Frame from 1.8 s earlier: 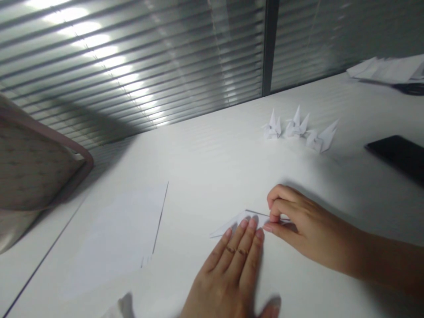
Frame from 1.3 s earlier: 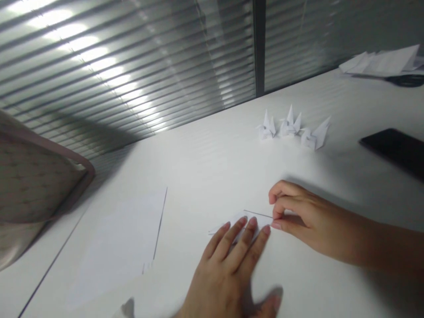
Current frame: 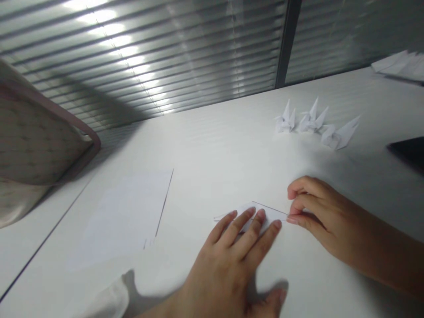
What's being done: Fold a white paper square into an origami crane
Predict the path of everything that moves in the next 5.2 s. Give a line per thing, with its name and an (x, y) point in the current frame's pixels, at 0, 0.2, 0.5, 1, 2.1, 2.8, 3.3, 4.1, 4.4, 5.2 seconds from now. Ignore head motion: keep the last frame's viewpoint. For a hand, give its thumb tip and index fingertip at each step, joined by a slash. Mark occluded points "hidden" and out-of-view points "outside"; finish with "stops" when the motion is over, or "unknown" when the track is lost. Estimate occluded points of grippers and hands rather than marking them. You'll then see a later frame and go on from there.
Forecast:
partly folded white paper crane: (254, 213) (254, 213) (254, 213) (254, 213) (254, 213) (254, 213) (254, 213) (254, 213) (254, 213) (256, 222)
left hand: (287, 292)/(282, 230) (284, 287)/(279, 227) (286, 290)/(280, 229) (286, 293)/(282, 230) (279, 285)/(277, 227) (268, 280)/(273, 226) (272, 281)/(277, 225) (273, 284)/(279, 228) (260, 281)/(269, 229) (251, 225)/(246, 191)
right hand: (293, 212)/(293, 224) (293, 212)/(295, 225) (294, 209)/(299, 223) (295, 213)/(298, 225) (296, 211)/(295, 208) (285, 208)/(290, 210) (287, 210)/(291, 212) (284, 209)/(290, 212) (288, 214)/(292, 209) (289, 256)/(264, 248)

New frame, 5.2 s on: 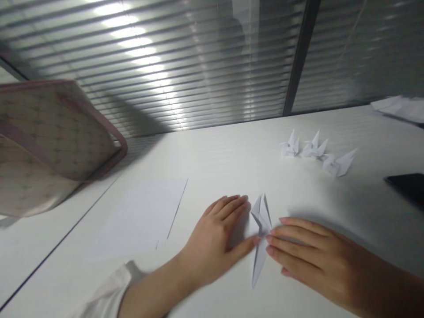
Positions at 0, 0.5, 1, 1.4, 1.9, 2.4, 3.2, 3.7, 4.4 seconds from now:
partly folded white paper crane: (261, 234) (270, 233) (273, 237) (276, 241) (274, 240) (275, 235) (275, 231) stops
left hand: (256, 237)/(253, 205) (263, 285)/(273, 245) (266, 292)/(269, 270) outside/(252, 300) outside/(278, 268) (270, 306)/(281, 251) (272, 301)/(276, 248) (269, 301)/(278, 253) (272, 297)/(278, 253)
right hand: (289, 267)/(267, 259) (292, 251)/(274, 249) (300, 256)/(279, 252) (309, 259)/(283, 253) (307, 260)/(284, 253) (286, 234)/(288, 243) (285, 231)/(283, 237) stops

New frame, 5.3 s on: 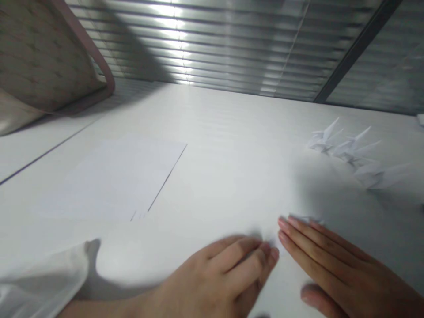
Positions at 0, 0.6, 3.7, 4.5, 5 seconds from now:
partly folded white paper crane: (280, 237) (292, 236) (288, 240) (293, 236) (291, 235)
right hand: (302, 284)/(278, 244) (334, 283)/(298, 250) (306, 291)/(275, 252) (313, 298)/(280, 250) (313, 299)/(281, 250)

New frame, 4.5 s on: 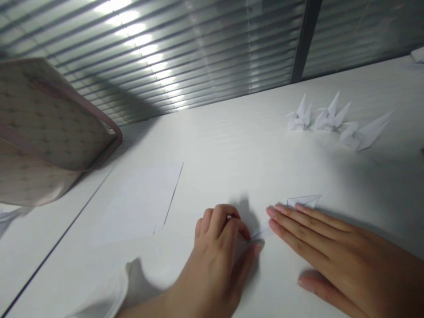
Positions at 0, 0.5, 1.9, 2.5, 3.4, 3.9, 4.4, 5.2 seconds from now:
partly folded white paper crane: (282, 215) (281, 214) (280, 215) (277, 224) (293, 243) (293, 250) (294, 250) (305, 257)
left hand: (250, 243)/(253, 241) (240, 235)/(250, 238) (244, 244)/(257, 239) (250, 244)/(258, 235) (266, 253)/(267, 265) (264, 259)/(267, 270) (261, 269)/(269, 272) outside/(287, 279)
right hand: (302, 261)/(272, 229) (302, 262)/(273, 229) (305, 258)/(271, 227) (326, 230)/(289, 228) (335, 240)/(303, 240) unknown

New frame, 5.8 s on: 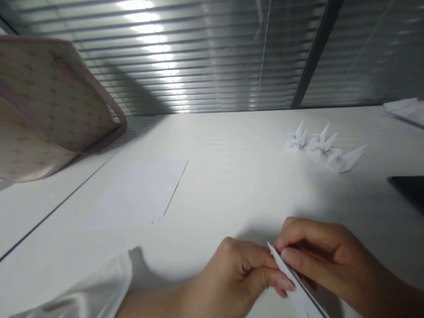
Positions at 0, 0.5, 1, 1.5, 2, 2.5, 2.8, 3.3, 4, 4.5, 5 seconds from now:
partly folded white paper crane: (297, 286) (292, 261) (270, 280) (247, 299) (245, 300) (245, 300) (237, 288) (235, 279) (236, 285) (235, 289) (237, 293)
right hand: (280, 255)/(278, 265) (281, 244)/(276, 237) (284, 233)/(276, 216) (292, 262)/(296, 267) (289, 264)/(287, 260) (283, 259)/(285, 260) (286, 247)/(283, 251) (288, 243)/(281, 241) (292, 243)/(289, 251) (292, 246)/(286, 257) (297, 250)/(290, 261)

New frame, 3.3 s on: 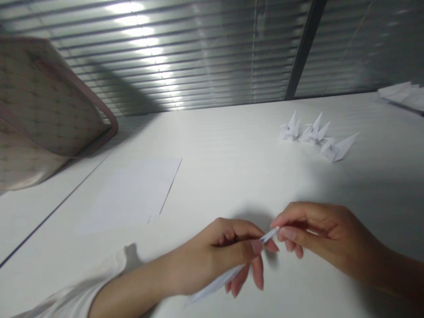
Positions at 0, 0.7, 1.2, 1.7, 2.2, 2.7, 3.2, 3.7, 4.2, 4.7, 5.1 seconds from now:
partly folded white paper crane: (229, 272) (230, 278) (230, 282) (231, 285) (231, 286) (231, 286) (230, 286) (228, 283) (238, 279) (245, 259) (251, 250)
left hand: (273, 246)/(281, 263) (279, 251)/(281, 271) (279, 254)/(281, 272) (276, 256)/(282, 273) (275, 255)/(276, 278) (274, 258)/(278, 278) (276, 253)/(279, 276) (273, 252)/(284, 270) (277, 252)/(279, 284) (269, 242)/(274, 264) (273, 235)/(271, 252)
right hand: (280, 234)/(274, 233) (284, 234)/(281, 241) (284, 237)/(279, 248) (289, 240)/(282, 251) (293, 247)/(283, 252) (294, 243)/(281, 248) (290, 240)/(279, 246) (285, 241)/(279, 245) (275, 226)/(282, 238) (269, 215)/(277, 226) (268, 213)/(259, 198)

